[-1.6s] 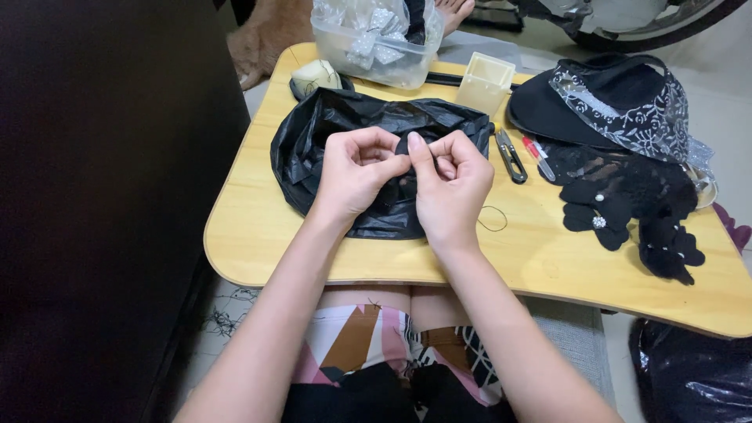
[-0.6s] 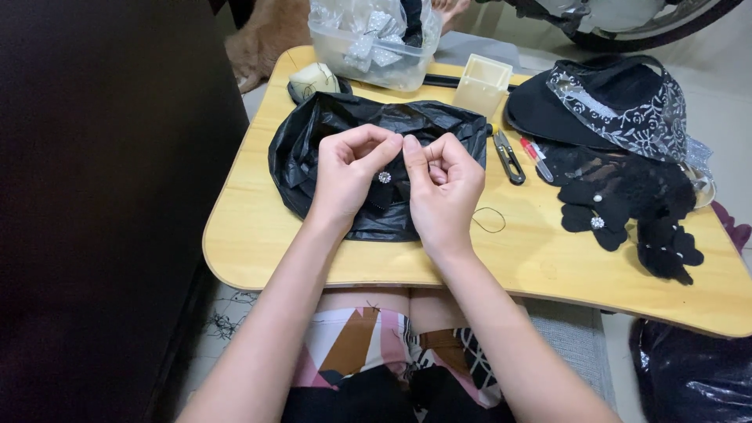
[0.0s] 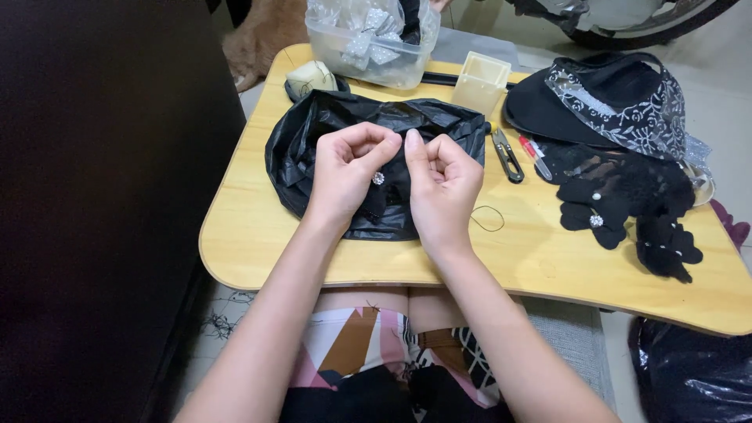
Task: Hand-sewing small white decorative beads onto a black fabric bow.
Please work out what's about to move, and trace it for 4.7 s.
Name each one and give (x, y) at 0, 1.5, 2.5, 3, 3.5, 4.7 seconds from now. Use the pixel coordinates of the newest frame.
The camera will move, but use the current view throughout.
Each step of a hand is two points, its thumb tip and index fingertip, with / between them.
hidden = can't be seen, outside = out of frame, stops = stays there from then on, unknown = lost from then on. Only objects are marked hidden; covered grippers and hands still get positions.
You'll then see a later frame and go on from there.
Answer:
black fabric bow with rhinestone: (382, 181) (394, 174) (388, 175) (386, 176) (381, 176) (393, 162)
left hand: (395, 141)/(400, 144) (404, 139)/(405, 139) (394, 136)/(398, 137) (394, 135)/(397, 138) (387, 135)/(391, 137) (393, 131)/(394, 124)
right hand: (412, 134)/(409, 172) (416, 132)/(415, 162) (407, 133)/(409, 166) (405, 133)/(408, 165) (396, 137)/(398, 163) (455, 130)/(443, 130)

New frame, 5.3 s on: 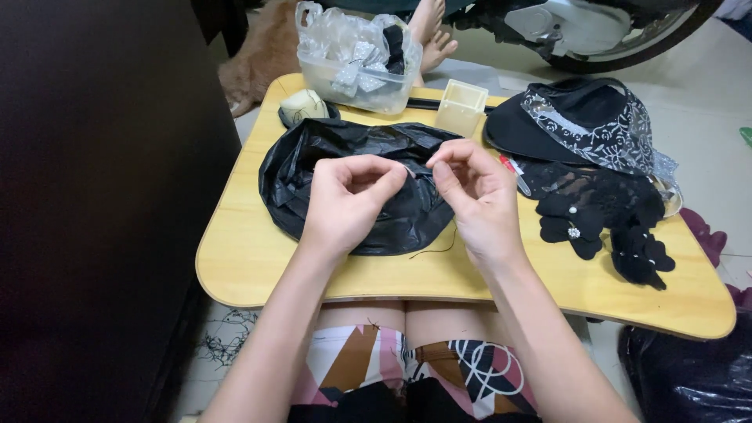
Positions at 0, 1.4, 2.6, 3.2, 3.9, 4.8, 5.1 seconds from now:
black fabric bow with rhinestone: (397, 194) (407, 204) (409, 203) (346, 191) (257, 175) (247, 185) (242, 208)
sewing needle with black thread: (421, 170) (417, 181) (416, 177) (493, 153) hidden (483, 169) (453, 167)
left hand: (399, 176)/(408, 173) (405, 189)/(414, 187) (411, 188)/(419, 188) (354, 184)/(357, 184) (264, 166)/(269, 162) (253, 171)/(255, 164) (322, 175)/(348, 151)
right hand: (429, 162)/(427, 164) (420, 172)/(420, 177) (429, 186)/(421, 174) (518, 144)/(506, 146) (559, 150)/(548, 153) (489, 175)/(482, 174) (460, 165)/(453, 162)

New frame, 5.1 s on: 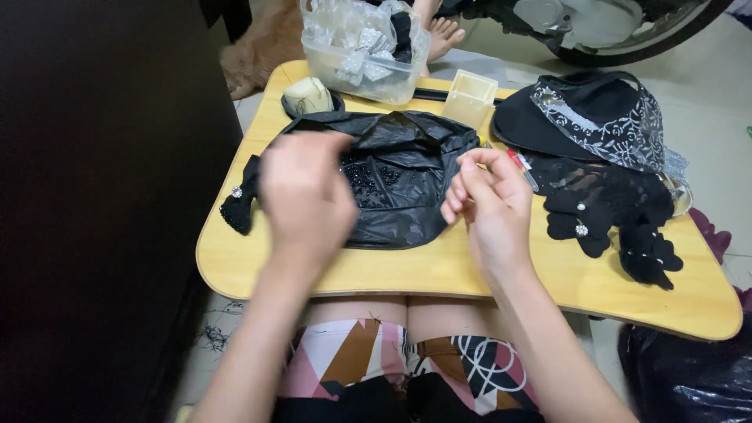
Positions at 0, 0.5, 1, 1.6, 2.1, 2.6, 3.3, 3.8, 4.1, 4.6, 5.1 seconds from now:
sewing needle with black thread: (461, 160) (368, 177) (392, 171) (421, 164) (424, 159) (434, 150) (414, 190) stops
left hand: (327, 166)/(354, 141) (339, 196)/(336, 188) (336, 197)/(330, 185) (374, 198)/(367, 178) (384, 191)/(400, 179) (375, 197)/(374, 204) (362, 176)/(361, 180) (357, 186)/(358, 188) (368, 190)/(361, 190) (346, 180)/(354, 169) (365, 184)/(363, 169)
right hand: (468, 158)/(461, 155) (379, 185)/(372, 190) (416, 153)/(410, 152) (426, 174)/(419, 175) (427, 171)/(422, 169) (438, 154)/(433, 158) (423, 196)/(417, 203) stops

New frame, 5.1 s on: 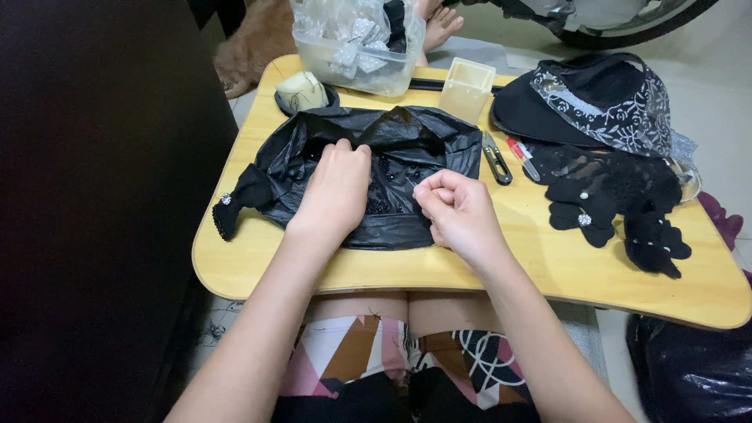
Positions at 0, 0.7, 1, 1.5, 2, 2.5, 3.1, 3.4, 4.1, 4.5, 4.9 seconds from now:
sewing needle with black thread: (410, 182) (415, 182) (420, 178) (418, 177) (393, 168) stops
left hand: (361, 179)/(359, 164) (387, 172)/(386, 171) (391, 161)/(385, 164) (375, 148)/(380, 156) (388, 154)/(393, 165) (386, 153)/(389, 159) (379, 151)/(375, 136) (383, 150)/(381, 135) (382, 151)/(386, 138) stops
right hand: (421, 192)/(414, 196) (426, 190)/(417, 193) (429, 185)/(420, 190) (428, 185)/(420, 191) (403, 179)/(397, 174) (401, 176)/(393, 173) stops

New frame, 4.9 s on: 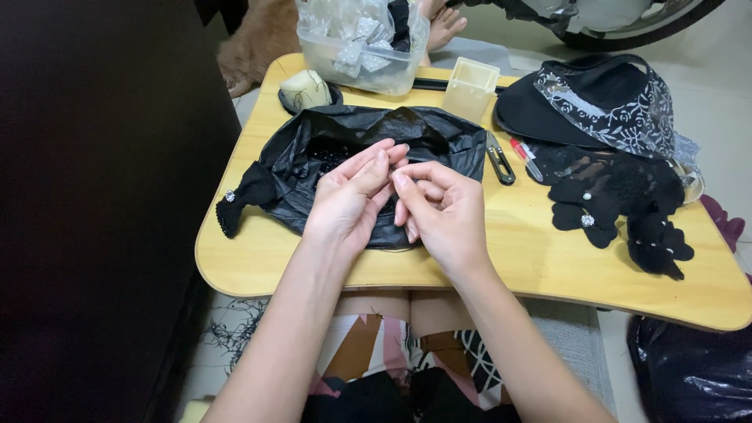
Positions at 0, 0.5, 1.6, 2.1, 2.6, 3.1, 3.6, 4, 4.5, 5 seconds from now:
sewing needle with black thread: (391, 169) (392, 170) (419, 160) (414, 160) (412, 165) stops
left hand: (385, 153)/(386, 141) (385, 153)/(386, 141) (393, 177)/(388, 172) (397, 153)/(384, 141) (403, 152)/(395, 146) (403, 152)/(398, 144) (404, 150)/(400, 143) (402, 150)/(398, 142) (402, 152)/(398, 143) (406, 154)/(401, 145)
right hand: (399, 178)/(392, 175) (400, 177)/(393, 176) (433, 168)/(430, 156) (424, 170)/(423, 158) (415, 177)/(415, 166) stops

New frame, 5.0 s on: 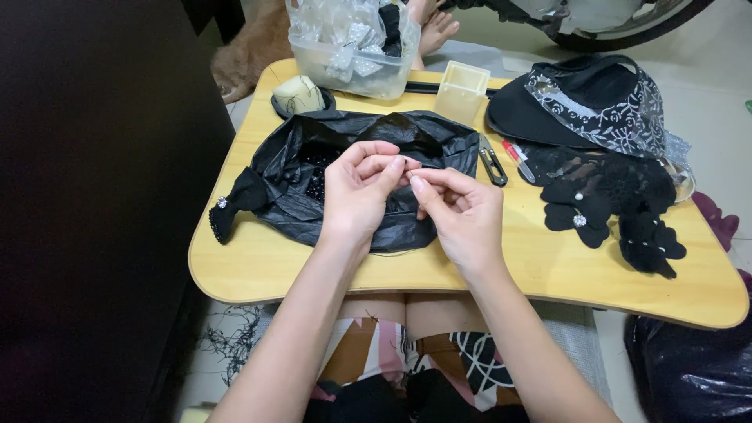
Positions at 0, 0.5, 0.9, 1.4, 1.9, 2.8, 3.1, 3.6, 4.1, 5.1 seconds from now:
black fabric bow with rhinestone: (234, 202) (234, 202) (234, 202) (303, 212) (366, 220) (396, 209) (400, 207) (399, 201) (399, 199) (417, 191)
sewing needle with black thread: (407, 170) (418, 165) (490, 153) (580, 138) (520, 149) (405, 169) (408, 166) (408, 159) (412, 156) (423, 147)
left hand: (400, 158)/(395, 149) (423, 181)/(405, 153) (367, 192)/(373, 162) (327, 181)/(337, 165) (368, 196)/(371, 181) (387, 180)/(396, 171) (398, 185)/(396, 168) (394, 164)/(398, 166) (401, 166)/(400, 163) (415, 155)/(417, 145)
right hand: (410, 181)/(411, 171) (424, 167)/(419, 160) (512, 128)/(503, 131) (566, 130)/(564, 135) (379, 191)/(369, 205) (416, 176)/(406, 169) (418, 172)/(408, 166) (419, 165)/(410, 158) (423, 163)/(416, 156) (427, 154)/(430, 140)

